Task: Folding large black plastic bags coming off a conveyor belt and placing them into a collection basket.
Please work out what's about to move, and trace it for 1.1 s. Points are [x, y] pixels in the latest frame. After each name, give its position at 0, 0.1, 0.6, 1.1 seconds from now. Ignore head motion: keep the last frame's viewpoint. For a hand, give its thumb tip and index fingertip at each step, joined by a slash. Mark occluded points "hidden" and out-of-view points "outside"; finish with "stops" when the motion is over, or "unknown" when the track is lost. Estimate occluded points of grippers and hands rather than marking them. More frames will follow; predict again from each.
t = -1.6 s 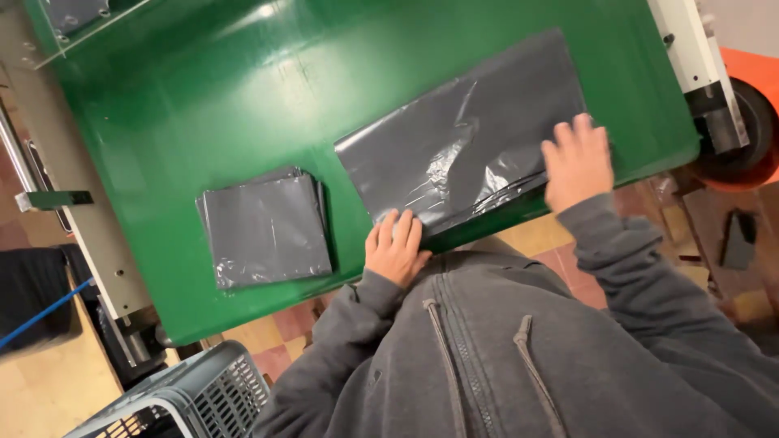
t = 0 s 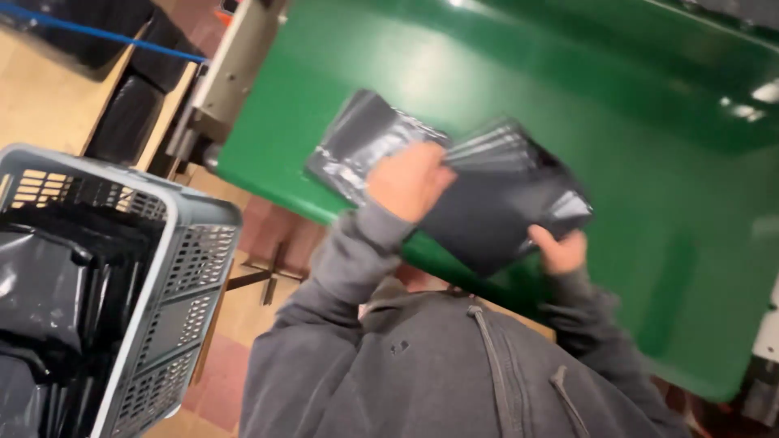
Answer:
large black plastic bag: [499, 201] [442, 173] [431, 191] [231, 222]
left hand: [450, 174]/[439, 168] [390, 143]/[377, 138] [393, 134]/[371, 126] [166, 195]/[148, 177]
right hand: [534, 235]/[548, 217] [483, 216]/[497, 200] [451, 192]/[483, 167] [296, 209]/[285, 184]

